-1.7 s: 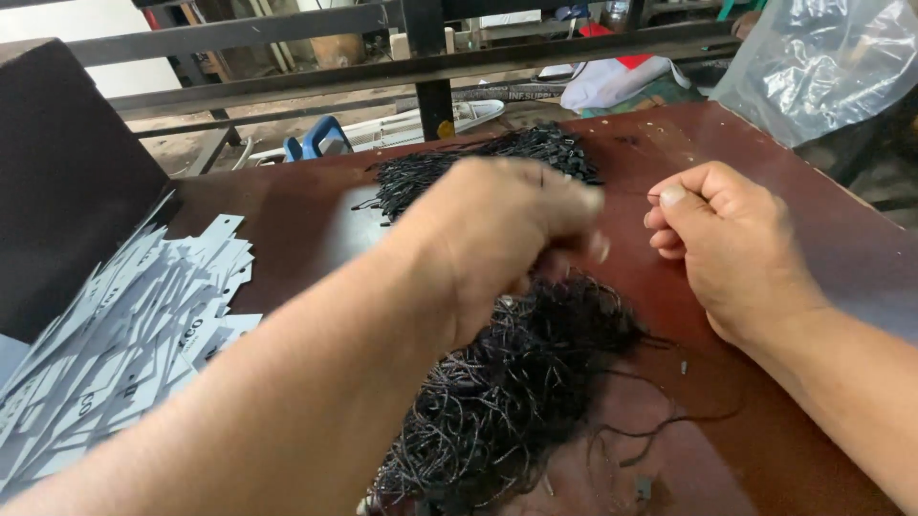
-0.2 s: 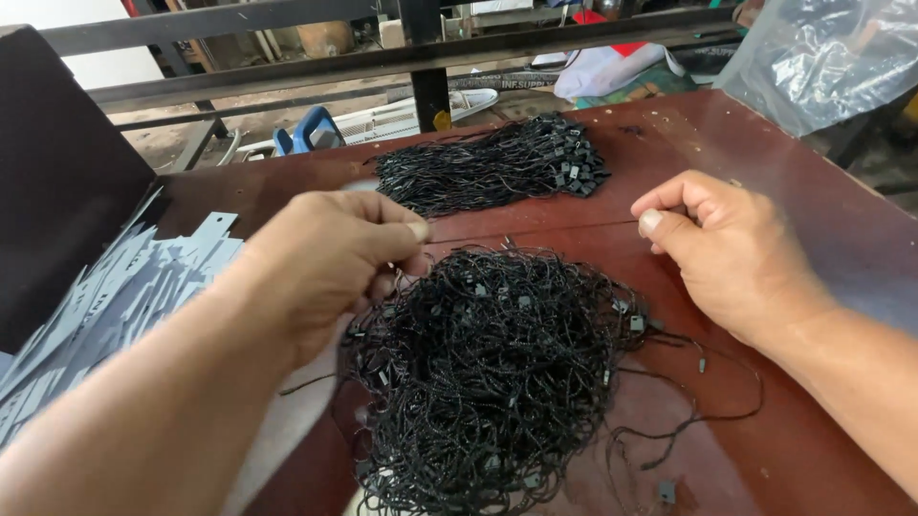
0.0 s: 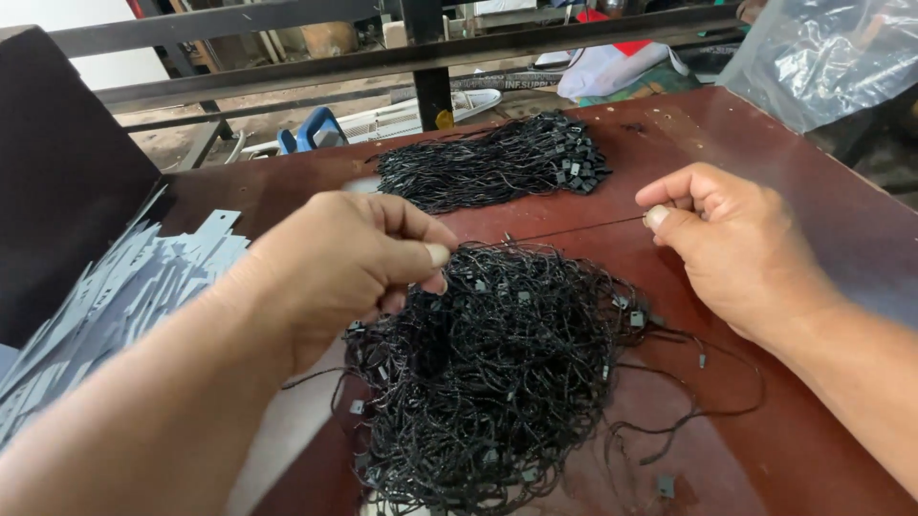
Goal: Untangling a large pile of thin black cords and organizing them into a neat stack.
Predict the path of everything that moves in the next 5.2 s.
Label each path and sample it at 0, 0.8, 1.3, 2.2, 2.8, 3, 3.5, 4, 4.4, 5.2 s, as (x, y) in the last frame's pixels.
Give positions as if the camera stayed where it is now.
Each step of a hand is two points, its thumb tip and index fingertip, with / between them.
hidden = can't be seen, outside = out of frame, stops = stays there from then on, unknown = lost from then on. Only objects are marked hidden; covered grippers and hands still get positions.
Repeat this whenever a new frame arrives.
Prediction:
tangled pile of black cords: (488, 373) (502, 370) (502, 370) (502, 370) (502, 370) (502, 370) (502, 370) (508, 368) (512, 371) (543, 375)
thin black cord: (552, 234) (515, 233) (497, 184) (495, 156) (485, 146) (487, 149) hidden hidden hidden hidden
left hand: (440, 263)/(445, 260) (383, 242)/(384, 265) (479, 106)/(479, 143) (381, 159)/(387, 182) (387, 164)/(392, 180) (389, 168)/(395, 182) (356, 180)/(372, 161) (467, 242)/(480, 247) (452, 251)/(447, 262) (491, 242)/(506, 240)
right hand: (660, 217)/(644, 211) (656, 208)/(645, 213) (501, 204)/(481, 199) (604, 133)/(605, 133) (584, 130)/(581, 128) (582, 133)/(578, 130) (619, 130)/(608, 117) (609, 214)/(593, 213) (611, 217)/(594, 218) (537, 234)/(528, 209)

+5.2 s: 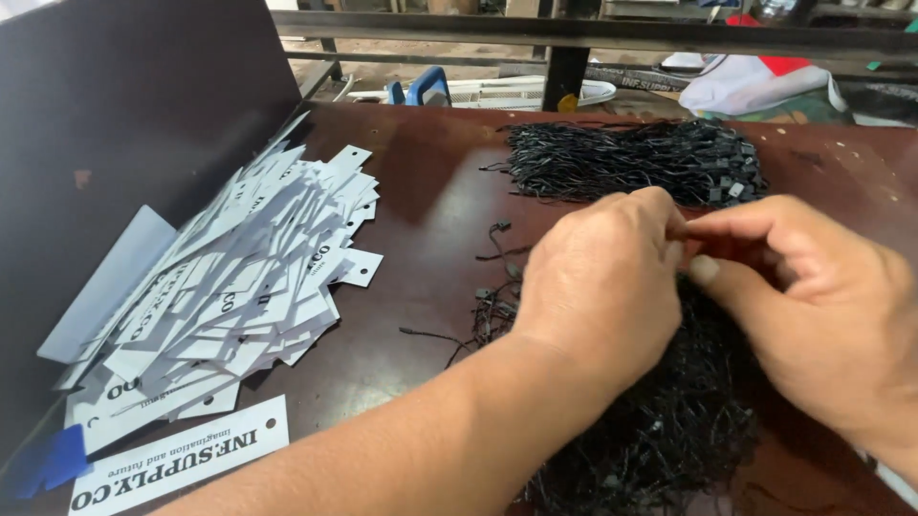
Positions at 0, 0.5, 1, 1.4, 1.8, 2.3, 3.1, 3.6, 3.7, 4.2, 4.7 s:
tangled pile of black cords: (645, 401) (653, 391) (651, 386) (621, 391) (611, 376) (595, 367) stops
thin black cord: (684, 251) (672, 253) (755, 208) (792, 116) (748, 155) (771, 197) (819, 189) (764, 227) (782, 192) (720, 264) (746, 262)
left hand: (656, 249)/(667, 252) (655, 257)/(672, 235) (759, 222)/(772, 175) (682, 189)/(677, 215) (595, 197)/(591, 208) (626, 162)/(621, 201) (677, 148)/(661, 180) (658, 188)/(655, 200) (689, 128)/(681, 139) (620, 195)/(625, 212) (665, 127)/(684, 147)
right hand: (702, 254)/(699, 224) (672, 274)/(669, 254) (758, 214)/(747, 192) outside/(891, 50) (904, 172)/outside outside (845, 273)/(848, 289) (839, 278)/(839, 291) (836, 280)/(836, 293) (835, 284)/(827, 282) (844, 287)/(830, 281)

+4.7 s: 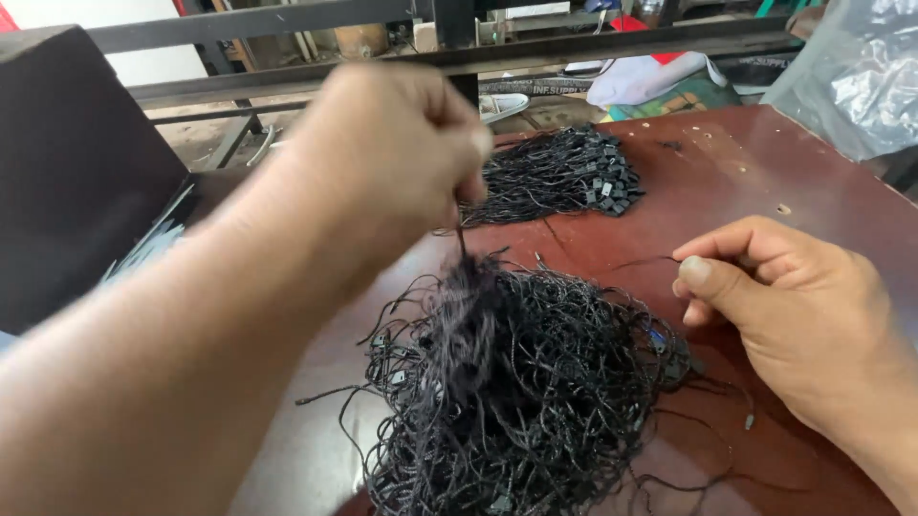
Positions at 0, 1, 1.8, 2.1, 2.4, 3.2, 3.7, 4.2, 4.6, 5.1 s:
tangled pile of black cords: (509, 384) (518, 383) (518, 383) (518, 383) (518, 383) (518, 383) (518, 383) (518, 383) (532, 385) (527, 388)
thin black cord: (588, 264) (594, 225) (525, 186) (514, 147) (516, 149) (514, 148) (512, 150) hidden hidden hidden
left hand: (465, 162)/(482, 179) (435, 241)/(455, 257) (395, 204)/(406, 218) (405, 156)/(401, 175) (410, 162)/(411, 180) (411, 166)/(414, 182) (409, 167)/(414, 184) (425, 218)/(452, 209) (496, 280)/(490, 276) (492, 279)/(490, 290)
right hand: (689, 263)/(677, 260) (739, 218)/(731, 204) (655, 165)/(658, 180) (627, 137)/(631, 145) (622, 132)/(625, 139) (617, 133)/(617, 137) (618, 131)/(613, 139) (633, 237)/(615, 235) (613, 315)/(586, 290) (612, 311)/(597, 293)

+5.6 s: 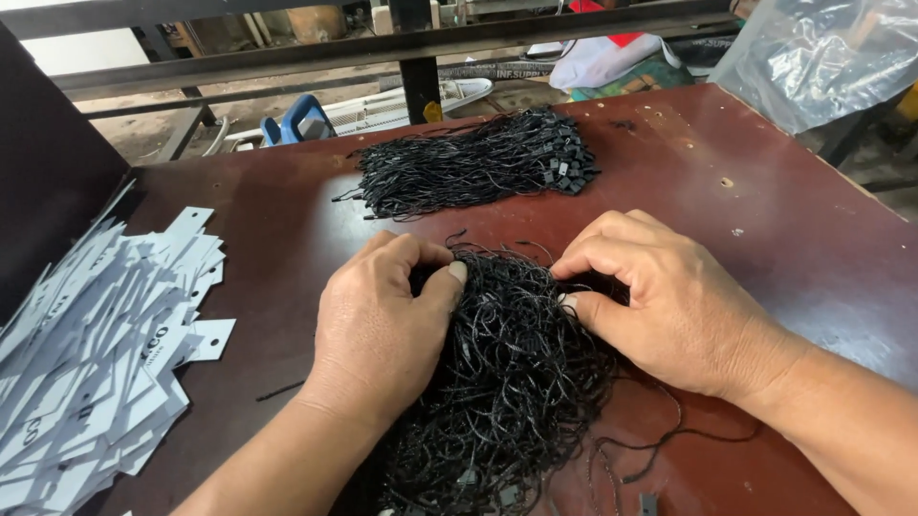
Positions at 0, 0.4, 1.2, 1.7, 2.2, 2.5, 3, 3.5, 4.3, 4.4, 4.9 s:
tangled pile of black cords: (495, 376) (493, 377) (501, 379) (491, 377) (495, 385) (493, 390) (531, 389) (505, 379) (486, 366) stops
thin black cord: hidden hidden hidden hidden (504, 257) (501, 258) (528, 245) (576, 132) (526, 178) (511, 191) (495, 218)
left hand: (454, 267)/(453, 274) (420, 269)/(442, 253) (463, 281)/(457, 292) (439, 275)/(437, 287) (485, 235)/(482, 272) (495, 248)/(480, 290) (546, 261)/(553, 219) (519, 247)/(518, 266) (379, 210)/(364, 254) (376, 219)/(362, 252) (372, 232)/(372, 261)
right hand: (572, 299)/(560, 283) (590, 267)/(578, 257) (591, 260)/(572, 250) (591, 260)/(574, 253) (508, 260)/(490, 229) (502, 265)/(519, 267) (549, 219)/(571, 213) (661, 94)/(684, 79) (683, 140)/(678, 125) (656, 167)/(654, 152) (619, 204)/(619, 204)

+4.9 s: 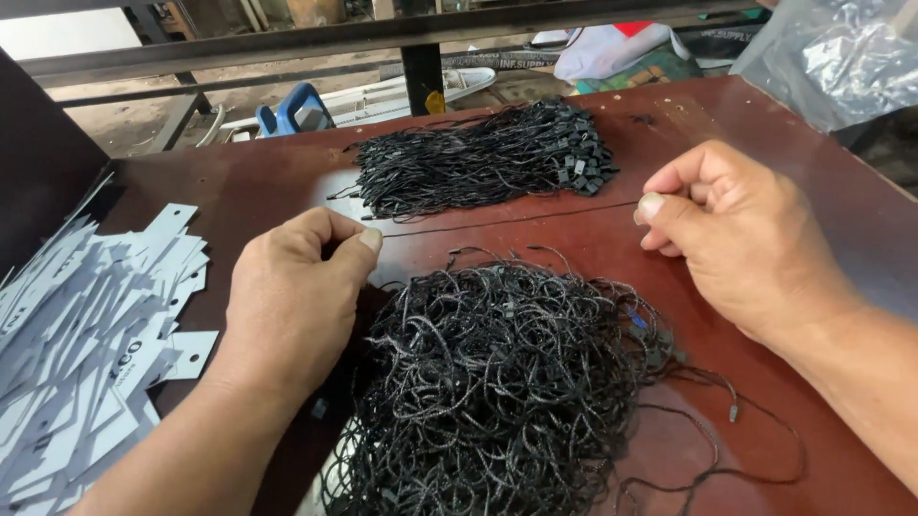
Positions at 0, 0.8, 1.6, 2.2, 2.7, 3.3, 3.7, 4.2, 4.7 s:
tangled pile of black cords: (495, 387) (495, 387) (495, 387) (495, 387) (495, 387) (511, 384) (520, 382) stops
thin black cord: (509, 221) (496, 135) (477, 121) (476, 130) hidden hidden hidden hidden hidden
thin black cord: hidden hidden hidden hidden hidden hidden hidden (481, 261) (505, 262)
left hand: (372, 235)/(372, 268) (353, 176)/(355, 190) (358, 151)/(363, 152) (357, 158)/(371, 164) (331, 153)/(351, 153) (460, 294)/(462, 280) (444, 276)/(434, 278) (479, 266)/(490, 258) (495, 273)/(494, 273)
right hand: (648, 206)/(649, 205) (636, 107)/(638, 107) (584, 100)/(586, 102) (579, 110)/(580, 108) (641, 112)/(634, 108) (577, 291)/(558, 280) (601, 256)/(583, 231) (479, 261)/(486, 263) (515, 264)/(508, 268)

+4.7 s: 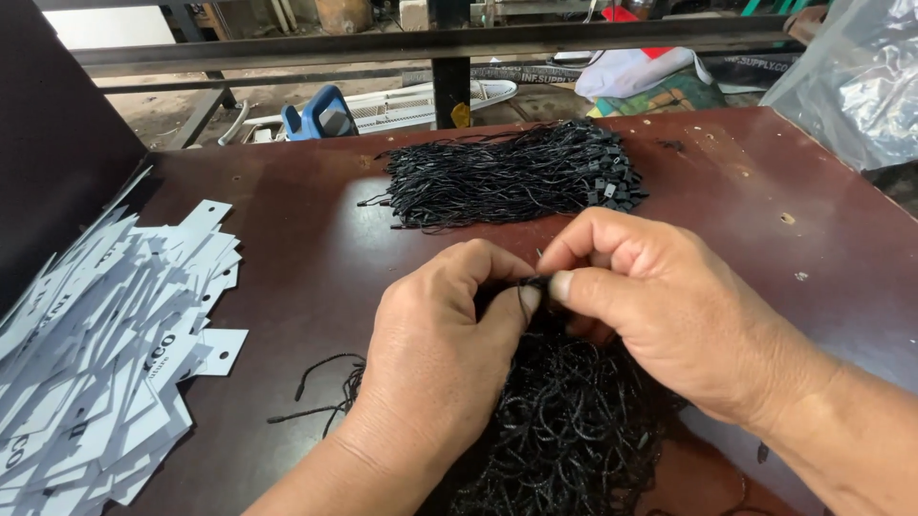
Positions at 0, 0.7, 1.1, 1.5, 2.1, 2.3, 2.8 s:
tangled pile of black cords: (542, 409) (547, 405) (553, 405) (579, 421) (580, 434) (580, 422) (551, 413)
thin black cord: (539, 284) (554, 280) (585, 271) (619, 246) (612, 294) (626, 267) (600, 253)
left hand: (530, 294)/(528, 294) (522, 287)/(520, 299) (483, 315)/(520, 302) (639, 270)/(635, 239) (624, 370)/(594, 323) (589, 324)/(552, 356) (532, 263)/(541, 290)
right hand: (548, 286)/(542, 290) (584, 277)/(573, 284) (638, 247)/(623, 241) (647, 221)/(629, 209) (669, 255)/(655, 287) (705, 216)/(677, 240) (681, 259)/(657, 249)

